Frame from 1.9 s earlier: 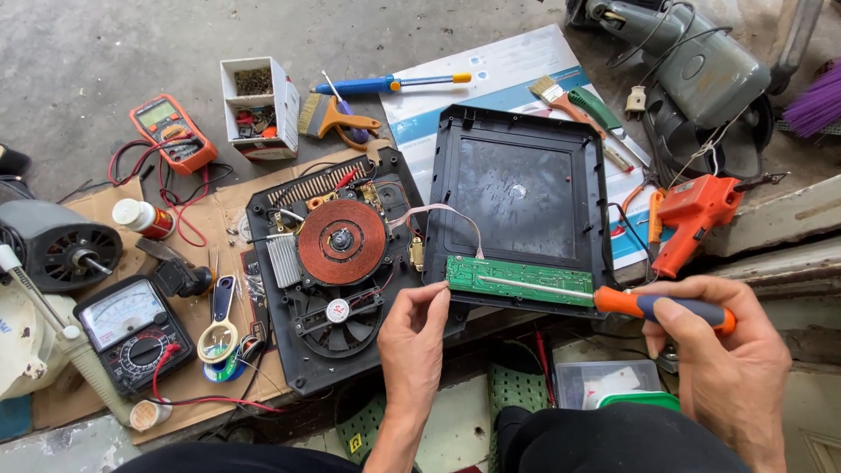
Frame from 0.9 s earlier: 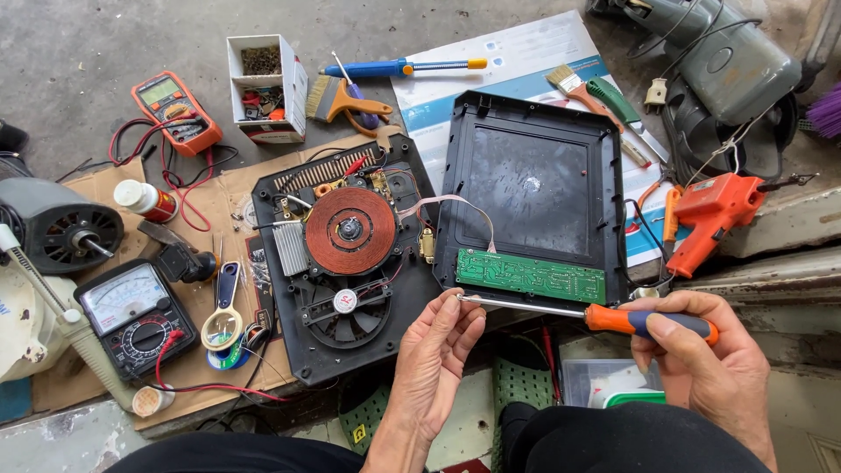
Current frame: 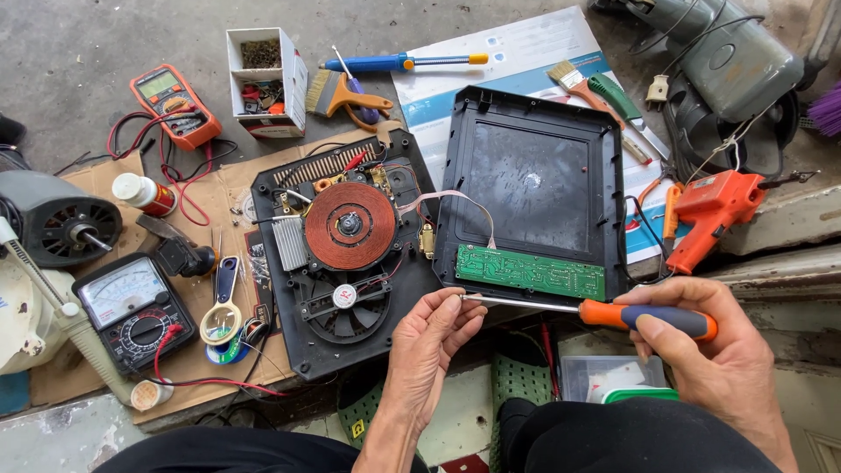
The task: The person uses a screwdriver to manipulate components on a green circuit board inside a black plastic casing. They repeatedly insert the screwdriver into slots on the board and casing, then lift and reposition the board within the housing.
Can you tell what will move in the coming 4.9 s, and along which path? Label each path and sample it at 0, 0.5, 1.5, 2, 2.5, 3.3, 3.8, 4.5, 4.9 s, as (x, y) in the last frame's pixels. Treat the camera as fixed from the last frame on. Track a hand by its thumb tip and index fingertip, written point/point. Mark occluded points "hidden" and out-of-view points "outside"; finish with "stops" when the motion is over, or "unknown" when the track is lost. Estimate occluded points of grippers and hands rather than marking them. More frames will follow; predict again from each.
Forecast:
orange and blue screwdriver: (612, 315) (631, 300) (546, 247) (531, 244) (539, 223) (527, 254) (530, 263) (530, 254) (521, 257)
small silver screw: (463, 297) (487, 301) (462, 274) (452, 274) (453, 273) hidden hidden hidden hidden
left hand: (454, 300)/(462, 294) (479, 302)/(490, 303) (453, 290)/(468, 283) (449, 309)/(456, 299) stops
right hand: (642, 320)/(647, 300) (539, 306)/(536, 294) (471, 269)/(471, 272) (463, 268)/(465, 274) (469, 257)/(469, 264) (461, 270)/(465, 272) stops

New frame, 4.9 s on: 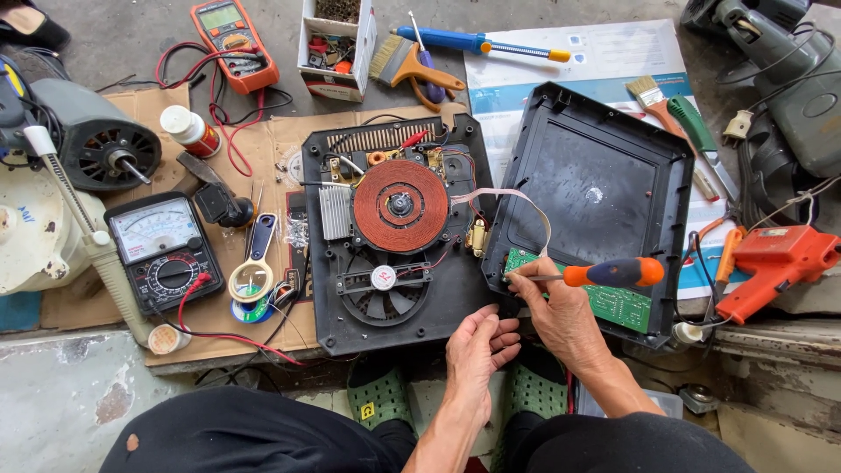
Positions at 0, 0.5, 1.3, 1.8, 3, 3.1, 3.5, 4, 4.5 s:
orange and blue screwdriver: (586, 276) (575, 265) (566, 256) (572, 259) (565, 283) (564, 280) (574, 271) (570, 278) (568, 276)
left hand: (493, 317)/(497, 307) (458, 300)/(464, 289) (602, 290)/(584, 257) (591, 289)/(575, 275) (499, 302)/(502, 279) (499, 302)/(503, 279) (498, 302)/(503, 278) (502, 301)/(500, 265) (508, 304)/(499, 260)
right hand: (514, 281)/(514, 282) (511, 281)/(523, 280) (517, 280)/(517, 261) (659, 250)/(639, 223) (558, 294)/(563, 285) (558, 289)/(568, 279) (564, 280)/(578, 260) (570, 275)/(579, 261) (565, 273)/(574, 253)

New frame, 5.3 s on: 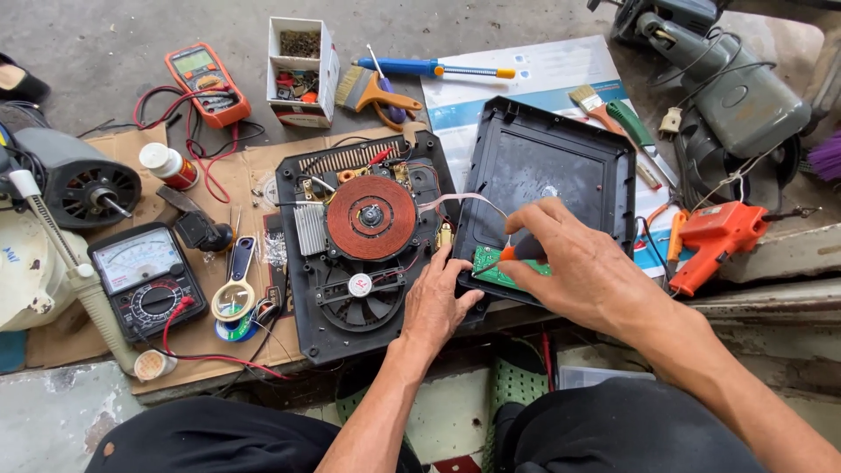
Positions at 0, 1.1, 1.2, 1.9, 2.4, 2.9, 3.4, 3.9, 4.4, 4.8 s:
orange and blue screwdriver: (513, 251) (516, 257) (513, 258) (514, 255) (516, 255) (515, 263) (514, 265) (827, 375) (763, 408) (698, 430)
left hand: (479, 296)/(469, 267) (481, 296)/(469, 267) (481, 296)/(469, 267) (480, 298)/(465, 258) (417, 357)/(396, 336) (290, 373)/(289, 357) (335, 342)/(332, 341) (345, 337)/(342, 342) (370, 325)/(363, 327) (545, 331)/(541, 328)
right hand: (515, 257)/(513, 235) (520, 267)/(521, 249) (518, 264)/(520, 251) (513, 260)/(515, 247) (506, 262)/(520, 244) (506, 268)/(531, 254) (509, 274)/(521, 242) outside (776, 411)/(782, 408) (723, 431)/(721, 426)

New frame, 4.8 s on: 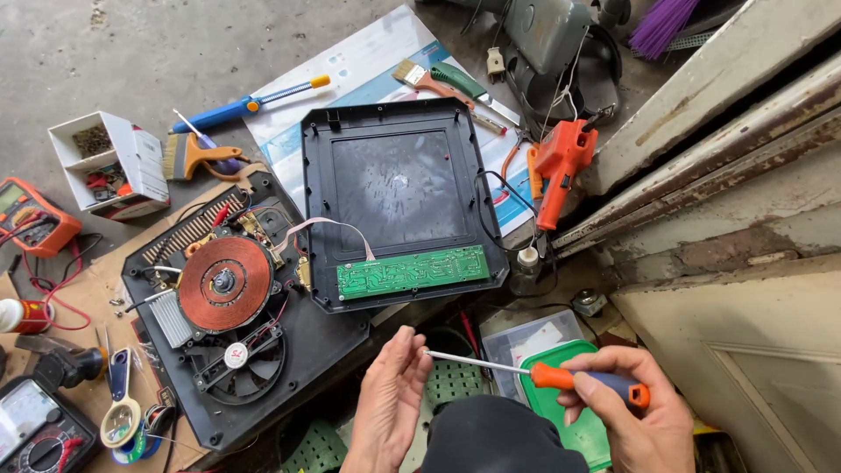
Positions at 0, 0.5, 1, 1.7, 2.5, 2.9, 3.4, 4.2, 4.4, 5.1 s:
orange and blue screwdriver: (562, 380) (578, 382) (556, 384) (537, 342) (573, 334) (570, 348) (572, 285) (546, 255) (545, 256) (528, 264)
small silver screw: (426, 351) (441, 342) (435, 345) (434, 348) (445, 333) (464, 328) (464, 296) (464, 284) stops
left hand: (406, 336)/(411, 332) (435, 330)/(442, 338) (427, 335)/(439, 338) (425, 340)/(443, 348) (425, 318)/(457, 331) (439, 322)/(467, 327) (444, 328)/(467, 323) (429, 377)/(439, 375) stops
right hand: (581, 372)/(583, 365) (595, 377)/(601, 372) (569, 394)/(577, 373) (504, 349)/(514, 335) (471, 336)/(468, 332) (483, 339)/(475, 324) (484, 293)/(472, 293) (480, 273)/(475, 279) (479, 274)/(474, 280) (470, 281)/(468, 289)

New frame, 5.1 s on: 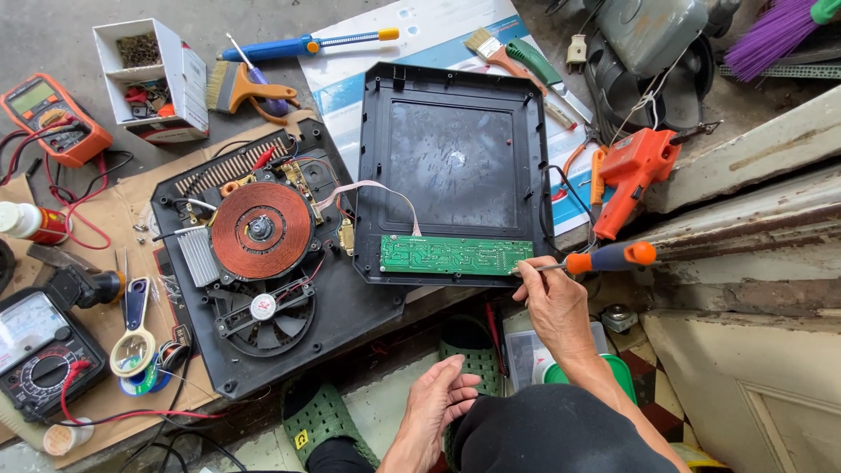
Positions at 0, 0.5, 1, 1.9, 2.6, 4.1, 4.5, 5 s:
orange and blue screwdriver: (589, 261) (581, 244) (587, 238) (571, 258) (563, 264) (564, 263) (585, 243) (569, 243)
left hand: (458, 357)/(464, 357) (474, 347)/(480, 334) (617, 263)/(602, 223) (428, 234)/(422, 200) (381, 291)/(359, 257) (375, 301)/(358, 272) (241, 402)/(237, 390) (244, 356)/(244, 354)
right hand: (522, 268)/(516, 275) (516, 262)/(516, 273) (528, 282)/(533, 294) (560, 252)/(561, 226) (554, 268)/(558, 241) (561, 266)/(586, 249) (570, 238)/(587, 225) (565, 237)/(587, 223)

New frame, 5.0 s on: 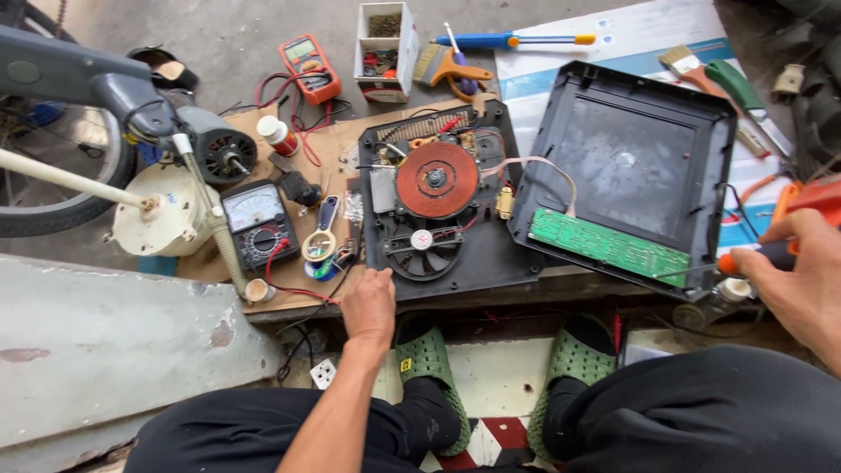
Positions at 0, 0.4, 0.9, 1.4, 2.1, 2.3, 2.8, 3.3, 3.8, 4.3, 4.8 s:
orange and blue screwdriver: (742, 261) (761, 253) (823, 347) (830, 385) (825, 383) (817, 378) (836, 368) outside (805, 300) (788, 292) (782, 290)
small silver screw: hidden hidden hidden (647, 306) (645, 314) (665, 314) (666, 283) (696, 266) (694, 249) stops
left hand: (392, 281)/(391, 279) (384, 276)/(379, 283) (613, 291)/(609, 279) (650, 294)/(655, 305) (651, 296)/(652, 313) (669, 286)/(672, 302) (667, 265)/(667, 279) (700, 247)/(700, 263) (694, 249)/(699, 251) (691, 254)/(690, 251) (692, 247)/(698, 246)
right hand: (740, 253)/(770, 246) (745, 259)/(759, 256) outside outside (839, 386)/outside (820, 382)/(840, 378) (833, 373)/outside (789, 328)/(817, 313) (756, 274)/(764, 269) (743, 270)/(753, 268) (740, 269)/(751, 267)

